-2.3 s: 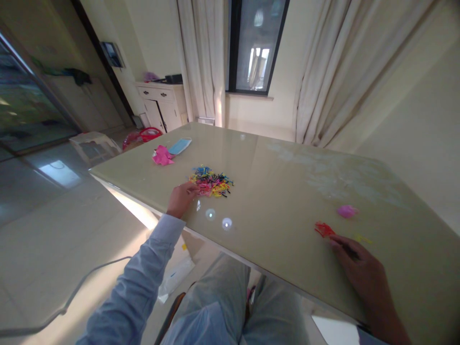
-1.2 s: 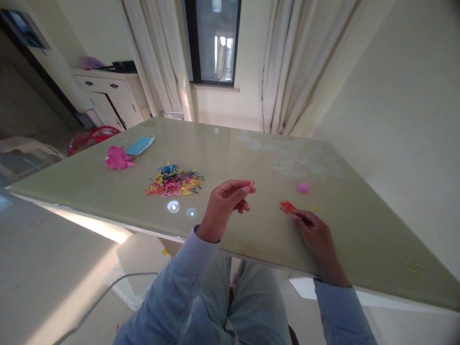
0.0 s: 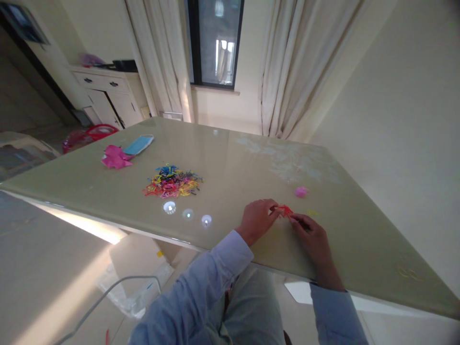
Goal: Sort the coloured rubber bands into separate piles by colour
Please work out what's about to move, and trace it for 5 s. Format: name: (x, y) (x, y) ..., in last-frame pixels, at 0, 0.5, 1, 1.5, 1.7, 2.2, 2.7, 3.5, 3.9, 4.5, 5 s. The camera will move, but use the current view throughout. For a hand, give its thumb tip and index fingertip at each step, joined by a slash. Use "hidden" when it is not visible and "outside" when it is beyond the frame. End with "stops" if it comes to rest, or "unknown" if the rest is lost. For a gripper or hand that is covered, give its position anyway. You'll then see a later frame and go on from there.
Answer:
red rubber band: hidden hidden hidden hidden hidden hidden hidden hidden (204, 177) (248, 176) (256, 183)
left hand: (281, 210)/(278, 210) (226, 208)/(225, 218) (221, 207)/(222, 215) stops
right hand: (292, 219)/(290, 217) (240, 200)/(237, 198) (202, 183)/(197, 184) (198, 184)/(196, 184) (199, 184)/(195, 186) (196, 185)/(194, 183) (200, 183)/(198, 185) (202, 183)/(201, 186) (206, 181)/(202, 182) (246, 178)/(248, 181) (258, 186)/(257, 189)

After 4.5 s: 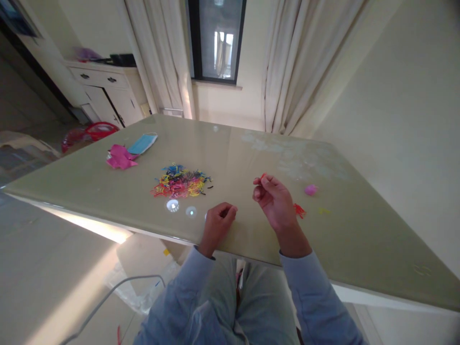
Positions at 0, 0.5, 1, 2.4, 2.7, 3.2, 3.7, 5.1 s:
red rubber band: (263, 176) (272, 184) (299, 210) hidden hidden hidden hidden hidden
red rubber band: hidden hidden hidden hidden (154, 190) (178, 185) (270, 207) hidden
left hand: (236, 207)/(235, 216) (236, 207)/(234, 217) (235, 208)/(233, 217) (153, 197)/(154, 190) (154, 195)/(156, 189) (177, 188)/(172, 185) (266, 209)/(263, 205) (258, 212)/(260, 211)
right hand: (262, 179)/(263, 181) (275, 187)/(273, 190) (300, 211)/(301, 210) (297, 227)/(295, 226) stops

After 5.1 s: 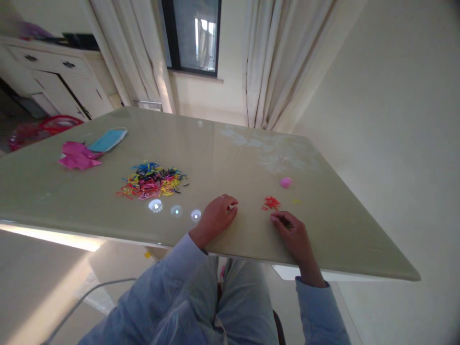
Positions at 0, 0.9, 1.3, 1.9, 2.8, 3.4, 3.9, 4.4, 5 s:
red rubber band: hidden hidden (165, 179) (224, 174) (268, 200) hidden hidden hidden hidden
left hand: (234, 208)/(236, 206) (220, 214)/(224, 217) (221, 215)/(226, 217) (221, 211)/(223, 212) (219, 211)/(222, 212) (215, 209)/(218, 210) (145, 192)/(150, 187) (125, 197)/(134, 192) (121, 196)/(127, 196)
right hand: (273, 217)/(271, 218) (175, 178)/(172, 178) (169, 174)/(167, 178) (223, 178)/(220, 176) (270, 198)/(271, 197) (277, 215)/(274, 212) (275, 219)/(272, 217) stops

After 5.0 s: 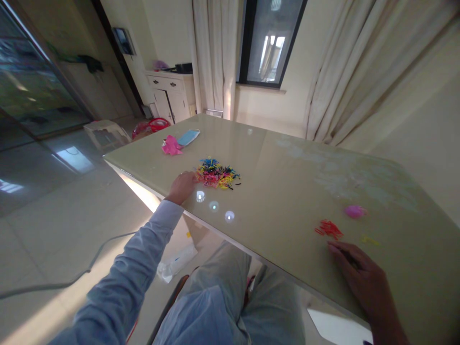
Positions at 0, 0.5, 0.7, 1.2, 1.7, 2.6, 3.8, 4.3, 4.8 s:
red rubber band: hidden hidden (196, 178) (246, 190) (295, 206) hidden hidden hidden hidden
left hand: (192, 180)/(194, 181) (192, 179)/(194, 181) (193, 179)/(195, 181) (251, 194)/(244, 196) (297, 210)/(288, 205) (280, 213)/(283, 214) (264, 214)/(268, 217) stops
right hand: (332, 250)/(329, 246) (332, 249)/(329, 246) (332, 249)/(329, 246) (334, 248)/(329, 246) (335, 247)/(329, 246) (333, 247)/(328, 246) (223, 184)/(223, 180) (230, 180)/(227, 181) (233, 176)/(228, 175)

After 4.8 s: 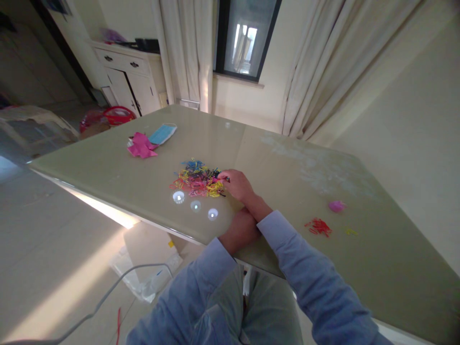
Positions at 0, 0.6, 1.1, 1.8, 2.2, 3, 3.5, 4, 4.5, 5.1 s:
red rubber band: (218, 177) (229, 176) (292, 199) (336, 227) hidden hidden hidden hidden hidden hidden
left hand: (260, 223)/(265, 221) (262, 222)/(265, 224) (263, 220)/(266, 219) (263, 219)/(264, 219) (263, 219)/(264, 220) (209, 190)/(209, 186) (183, 192)/(186, 186) (182, 188)/(185, 188) (179, 184)/(182, 184) (181, 181)/(180, 180)
right hand: (223, 181)/(217, 180) (230, 179)/(229, 177) (295, 203)/(293, 198) (337, 226)/(336, 224) (337, 239)/(333, 236) (334, 249)/(328, 245) stops

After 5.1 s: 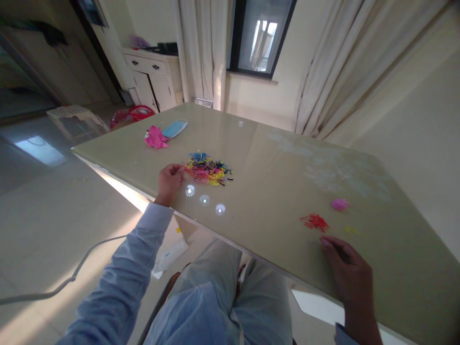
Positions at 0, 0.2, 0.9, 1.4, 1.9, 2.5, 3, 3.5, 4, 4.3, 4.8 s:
red rubber band: hidden hidden hidden hidden (190, 171) (208, 173) (284, 204) (320, 220) hidden hidden hidden
left hand: (185, 168)/(185, 168) (187, 168)/(185, 167) (187, 168)/(186, 168) (192, 177)/(194, 174) (190, 171)/(192, 171) (208, 171)/(207, 170) (286, 202)/(278, 198) (324, 219)/(316, 213) (311, 214)/(311, 202) (264, 206)/(266, 205) (255, 212)/(261, 213)
right hand: (324, 242)/(324, 240) (324, 242)/(323, 240) (324, 242)/(323, 239) (323, 242)/(323, 239) (324, 242)/(323, 240) (324, 242)/(322, 240) (327, 242)/(321, 239) (328, 242)/(321, 239) (330, 242)/(324, 240) (328, 243)/(322, 240) (285, 215)/(282, 214)

